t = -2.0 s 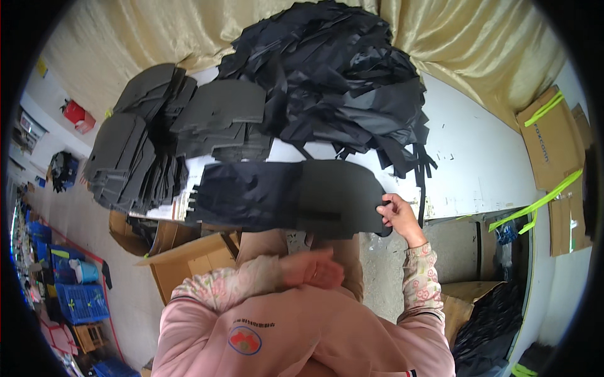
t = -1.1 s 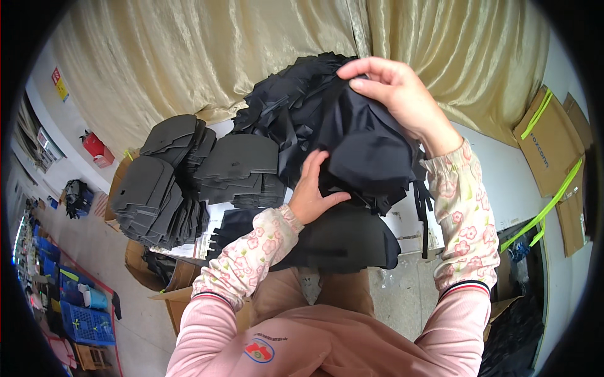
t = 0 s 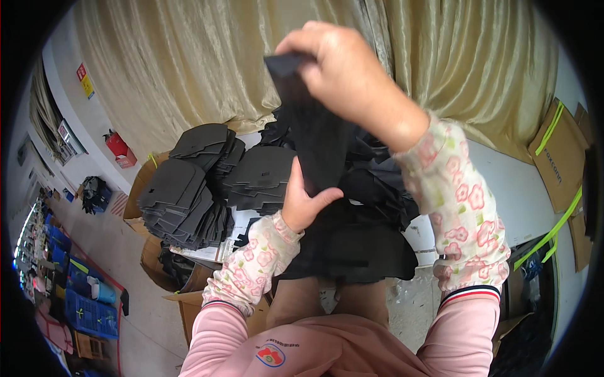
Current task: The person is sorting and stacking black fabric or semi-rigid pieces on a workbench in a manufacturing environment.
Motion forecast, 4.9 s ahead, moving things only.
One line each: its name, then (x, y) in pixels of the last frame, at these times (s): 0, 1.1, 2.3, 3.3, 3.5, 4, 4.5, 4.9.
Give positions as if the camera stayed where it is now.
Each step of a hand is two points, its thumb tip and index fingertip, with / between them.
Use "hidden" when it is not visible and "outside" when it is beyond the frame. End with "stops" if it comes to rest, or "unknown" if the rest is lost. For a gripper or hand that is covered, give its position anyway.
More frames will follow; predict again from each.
long black fabric piece: (319, 141) (333, 245) (304, 237) stops
dark gray panel with strap: (264, 166) (264, 166) (271, 167) (312, 193) (317, 218) (366, 245) (358, 243) (355, 240)
left hand: (330, 183)/(316, 148) (265, 267)/(272, 260) (265, 198)/(263, 176) (276, 225)/(294, 207) (259, 236)/(253, 202) (218, 235)/(211, 228) (352, 266)/(365, 268) (361, 266)/(363, 262)
right hand: (295, 66)/(285, 57) (423, 265)/(413, 262) (307, 233)/(300, 228) (349, 234)/(334, 209) (359, 234)/(356, 223) (397, 263)/(401, 254) (400, 254)/(400, 248) (397, 256)/(400, 247)

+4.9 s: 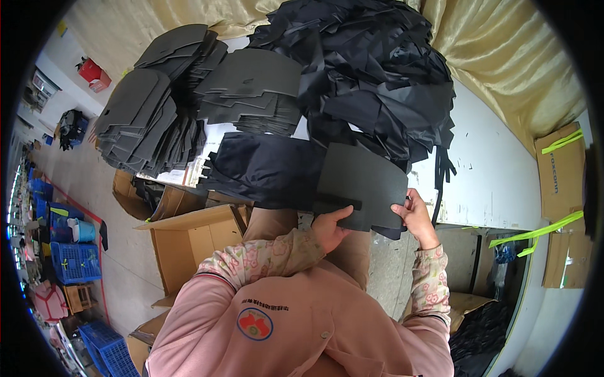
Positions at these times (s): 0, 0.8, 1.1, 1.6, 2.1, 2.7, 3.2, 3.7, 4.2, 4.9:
dark gray panel with strap: (362, 187) (376, 205) (376, 205) (376, 205) (376, 205) (376, 205) (376, 205) (376, 205) hidden hidden
long black fabric piece: hidden (349, 135) (337, 107) (307, 130) (285, 127) (355, 129) (317, 132) (329, 135) (312, 176) (289, 172)
left hand: (351, 208)/(355, 202) (345, 237)/(366, 211) (342, 195)/(350, 169) (341, 109)/(367, 56) (284, 114)/(320, 71) (274, 144)/(315, 129) (250, 156)/(274, 136) (205, 144)/(207, 136) (231, 194)/(231, 180) (289, 203)/(293, 187)
right hand: (393, 204)/(398, 195) (382, 147)/(382, 142) (386, 87)/(384, 83) (355, 112)/(342, 83) (354, 92)/(358, 90) (425, 30)/(419, 22) (454, 60)/(455, 55) (442, 173)/(444, 171) (382, 228)/(383, 206) (289, 160)/(282, 161)

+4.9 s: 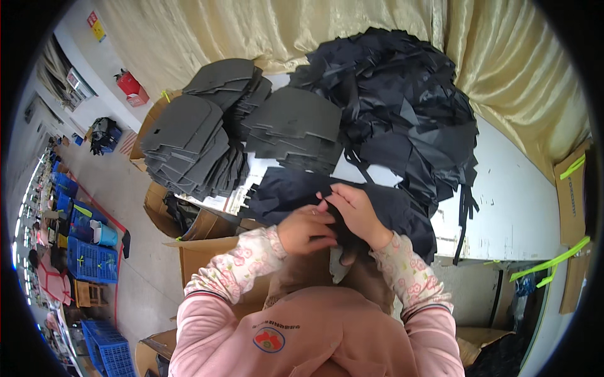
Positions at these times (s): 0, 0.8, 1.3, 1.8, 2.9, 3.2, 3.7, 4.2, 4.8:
dark gray panel with strap: (297, 113) (301, 114) (332, 107) (382, 175) (393, 224) (387, 226) (393, 226) (405, 236) (405, 236)
long black fabric piece: hidden hidden hidden hidden hidden hidden hidden (420, 186) (412, 155)
left hand: (328, 236)/(333, 221) (285, 148)/(293, 127) (294, 143)/(303, 130) (307, 192)/(341, 172) (347, 253)/(357, 261) (378, 239)/(391, 242) (379, 245)/(388, 243) (373, 276)/(393, 248) (407, 154)/(407, 102)
right hand: (331, 197)/(324, 197) (328, 209)/(328, 209) (336, 179)/(337, 180) (372, 210)/(362, 179) (426, 237)/(424, 230) (428, 238)/(426, 230) (428, 242)/(431, 231) (429, 205)/(434, 208) (426, 136)/(421, 131)

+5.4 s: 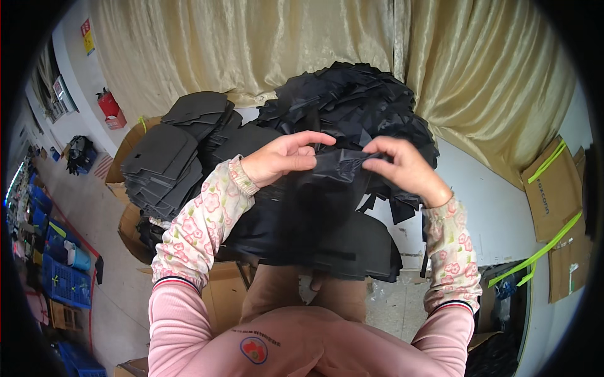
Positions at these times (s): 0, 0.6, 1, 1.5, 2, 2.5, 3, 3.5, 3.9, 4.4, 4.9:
long black fabric piece: (326, 193) (341, 197) (309, 204) (317, 235) (303, 230) stops
dark gray panel with strap: (247, 141) (247, 141) (247, 141) (247, 141) (247, 141) (247, 141) (280, 139) (336, 194) (330, 197) (363, 242) (361, 244)
left hand: (318, 168)/(336, 144) (301, 205)/(321, 193) (259, 193)/(256, 184) (247, 245)/(253, 237) (256, 243)/(254, 225) (281, 212)/(275, 207) (255, 167)/(263, 156) (286, 216)/(310, 198) (281, 234)/(283, 189) (198, 204)/(195, 199) (337, 275)/(349, 284)
right hand: (367, 169)/(363, 158) (411, 135)/(413, 131) (425, 163)/(425, 159) (389, 274)/(386, 267) (353, 279)/(349, 257) (308, 223)/(304, 228) (310, 222)/(308, 225) (320, 225)/(316, 209) (363, 222)/(358, 211) (388, 260)/(391, 255) (394, 255)/(393, 250)

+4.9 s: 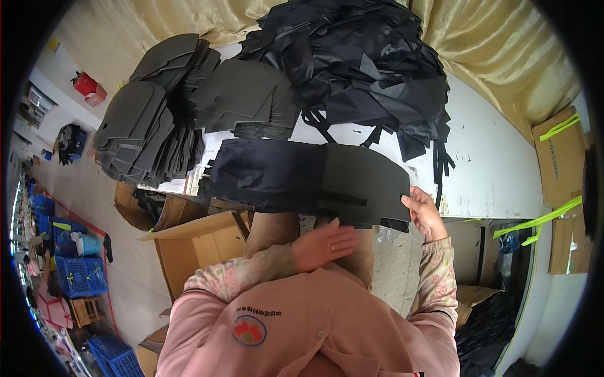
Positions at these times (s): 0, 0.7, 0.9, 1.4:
left hand: (339, 223)/(354, 232) (353, 211)/(359, 206) (355, 210)/(359, 206) (352, 243)/(362, 252)

